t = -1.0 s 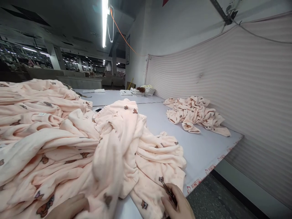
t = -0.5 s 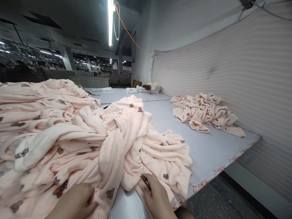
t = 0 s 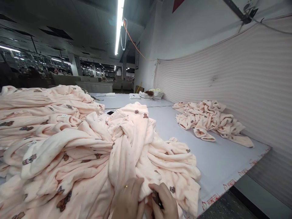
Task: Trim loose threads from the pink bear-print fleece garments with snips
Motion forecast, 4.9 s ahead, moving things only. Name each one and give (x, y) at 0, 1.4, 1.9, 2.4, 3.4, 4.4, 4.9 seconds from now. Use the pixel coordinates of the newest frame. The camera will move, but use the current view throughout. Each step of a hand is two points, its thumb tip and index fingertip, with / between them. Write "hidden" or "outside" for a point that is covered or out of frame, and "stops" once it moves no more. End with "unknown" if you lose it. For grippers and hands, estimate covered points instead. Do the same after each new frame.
black thread snips: (157, 199) (164, 208) (184, 210) (180, 215) (179, 211) (189, 204) (173, 195)
bunch of pink bear-print fleece garments: (114, 161) (118, 161) (115, 160) (117, 160) (117, 160) (117, 151) (113, 155)
left hand: (142, 199)/(147, 185) (131, 202)/(135, 199) (115, 208)/(121, 208) outside/(162, 215) (160, 211)/(165, 211) unknown
right hand: (153, 194)/(149, 187) (158, 208)/(157, 207) (182, 216)/(176, 199) (176, 213)/(172, 213) (169, 207)/(165, 199) (193, 207)/(184, 192) (164, 191)/(164, 202)

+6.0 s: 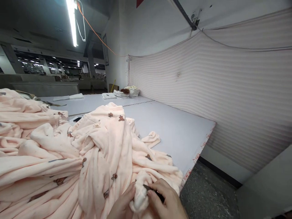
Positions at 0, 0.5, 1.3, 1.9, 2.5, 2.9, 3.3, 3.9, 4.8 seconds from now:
black thread snips: (155, 193) (159, 196) (168, 201) (175, 185) (172, 195) (167, 202) (169, 199) (163, 202) (186, 185)
bunch of pink bear-print fleece garments: (94, 165) (96, 168) (96, 170) (93, 172) (97, 171) (98, 171) (96, 172) (97, 170) (103, 162)
left hand: (138, 185)/(146, 183) (144, 187)/(150, 186) (131, 181)/(138, 176) unknown
right hand: (151, 192)/(146, 188) (156, 195)/(150, 191) (162, 209)/(157, 196) (169, 185)/(168, 192) (168, 193)/(167, 195) (164, 205)/(160, 191) (166, 197)/(161, 190) (161, 212)/(157, 200) (178, 183)/(177, 181)

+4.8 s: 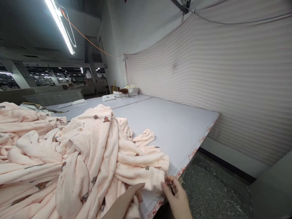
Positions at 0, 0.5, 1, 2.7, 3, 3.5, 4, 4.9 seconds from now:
black thread snips: (171, 185) (163, 197) (149, 201) (152, 195) (171, 169) (167, 177) (165, 175) (164, 155)
bunch of pink bear-print fleece garments: (80, 165) (80, 166) (74, 172) (77, 169) (82, 164) (88, 158) stops
right hand: (161, 184)/(163, 181) (155, 195)/(156, 193) (144, 204)/(142, 191) (151, 196)/(147, 187) (166, 168)/(168, 168) (164, 178)/(162, 173) (163, 175)/(160, 171) (160, 155)/(160, 152)

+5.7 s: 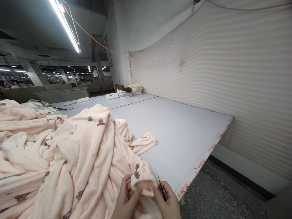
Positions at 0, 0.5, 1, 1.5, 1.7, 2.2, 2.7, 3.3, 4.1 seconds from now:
black thread snips: (162, 189) (164, 183) (163, 189) (159, 183) (155, 186) (152, 191) (160, 176) (153, 170) (154, 134)
bunch of pink bear-print fleece garments: (78, 167) (71, 170) (72, 171) (72, 170) (71, 171) (70, 171) (71, 169) (79, 156) (85, 152)
left hand: (140, 185)/(137, 177) (148, 197)/(140, 185) (146, 192)/(147, 188) (143, 188)/(142, 184) (144, 194)/(143, 192) (138, 185)/(142, 180) (144, 185)/(149, 186) (134, 177)/(135, 172) (138, 150)/(141, 157)
right hand: (155, 186)/(155, 190) (155, 181)/(154, 181) (162, 185)/(161, 179) (155, 181)/(158, 183) (152, 184)/(154, 185) (148, 191)/(147, 184) (153, 179)/(153, 168) (149, 168)/(146, 169) (151, 137)/(152, 134)

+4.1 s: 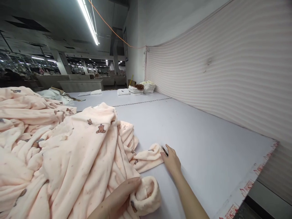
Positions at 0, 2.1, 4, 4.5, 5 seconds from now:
black thread snips: (165, 151) outside hidden (117, 139) (132, 133)
bunch of pink bear-print fleece garments: (75, 167) (45, 200) outside (18, 183) outside
left hand: (142, 181)/(145, 191) outside outside unknown
right hand: (161, 154)/(162, 149) outside unknown

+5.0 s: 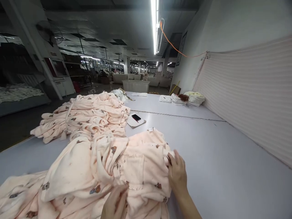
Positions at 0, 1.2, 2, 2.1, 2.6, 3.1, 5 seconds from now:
black thread snips: (169, 161) (184, 164) (181, 170) (178, 170) (180, 166) (157, 154) (165, 161)
bunch of pink bear-print fleece garments: (100, 176) (128, 153) (127, 154) (127, 154) (119, 159) (108, 170) (117, 162)
left hand: (124, 195)/(127, 188) (169, 170)/(170, 168) (166, 164)/(167, 162) (165, 160)/(166, 160) (157, 177)/(155, 180) (128, 178)/(125, 183) (152, 173)/(155, 174)
right hand: (169, 160)/(167, 154) (179, 160)/(177, 163) (177, 168)/(174, 166) (175, 168)/(172, 163) (175, 163)/(174, 162) (156, 154)/(154, 149) (161, 159)/(160, 159)

